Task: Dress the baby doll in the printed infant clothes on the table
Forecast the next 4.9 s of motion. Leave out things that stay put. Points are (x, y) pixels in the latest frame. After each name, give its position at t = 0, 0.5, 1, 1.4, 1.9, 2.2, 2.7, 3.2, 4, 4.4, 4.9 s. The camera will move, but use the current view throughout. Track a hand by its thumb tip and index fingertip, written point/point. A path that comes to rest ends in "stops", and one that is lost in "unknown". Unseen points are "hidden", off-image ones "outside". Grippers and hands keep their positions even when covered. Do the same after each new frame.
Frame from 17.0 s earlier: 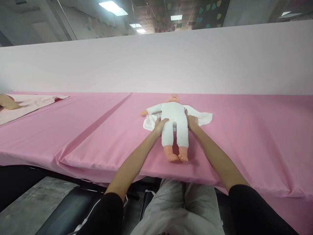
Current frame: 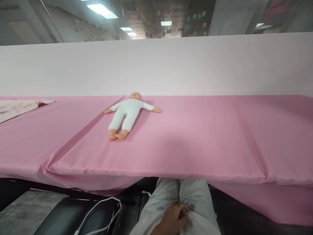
white printed infant shirt: hidden hidden (255, 136) (237, 132) (231, 132) (224, 71) (157, 133) (176, 116) (162, 118) (159, 114) (174, 108)
printed infant pants: hidden hidden (259, 153) (268, 163) (247, 149) stops
left hand: (186, 219)/(191, 214) (186, 217)/(191, 214) (185, 216)/(190, 213) (185, 217)/(190, 214) (186, 219)/(191, 217) (190, 198)/(193, 197) (158, 95)/(159, 95) (173, 88)/(179, 81) (155, 79)/(159, 70) (126, 77)/(134, 78) (144, 90)/(149, 85)

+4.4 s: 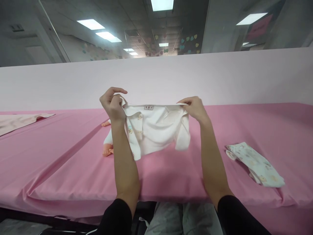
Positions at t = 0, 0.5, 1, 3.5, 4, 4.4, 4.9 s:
white printed infant shirt: (156, 127) (172, 121) (169, 119) (167, 129) stops
left hand: (122, 92)/(129, 93) (140, 104)/(146, 99) (137, 102)/(137, 100) unknown
right hand: (183, 107)/(177, 106) (203, 94)/(200, 91) (208, 95)/(206, 90) (188, 128)/(190, 126) (187, 135)/(185, 133) (189, 134)/(190, 131) (186, 134)/(188, 130)

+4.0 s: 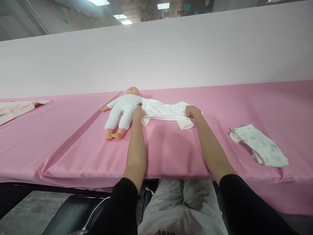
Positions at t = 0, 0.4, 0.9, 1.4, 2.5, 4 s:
baby doll with white body: (126, 106) (126, 106) (126, 106) (125, 105) (126, 108) (170, 110)
white printed infant shirt: (165, 112) (169, 113) (167, 112) (167, 112) (177, 115) (177, 115)
left hand: (145, 115)/(138, 106) (148, 115)/(144, 112) (141, 111)/(139, 104) (133, 107)/(127, 105) (122, 116)/(116, 108) (165, 120)/(164, 114)
right hand: (189, 118)/(187, 117) (191, 118)/(192, 115) (189, 117)/(190, 114) (176, 117)/(175, 108) (131, 104)/(134, 106) (178, 106)/(178, 105)

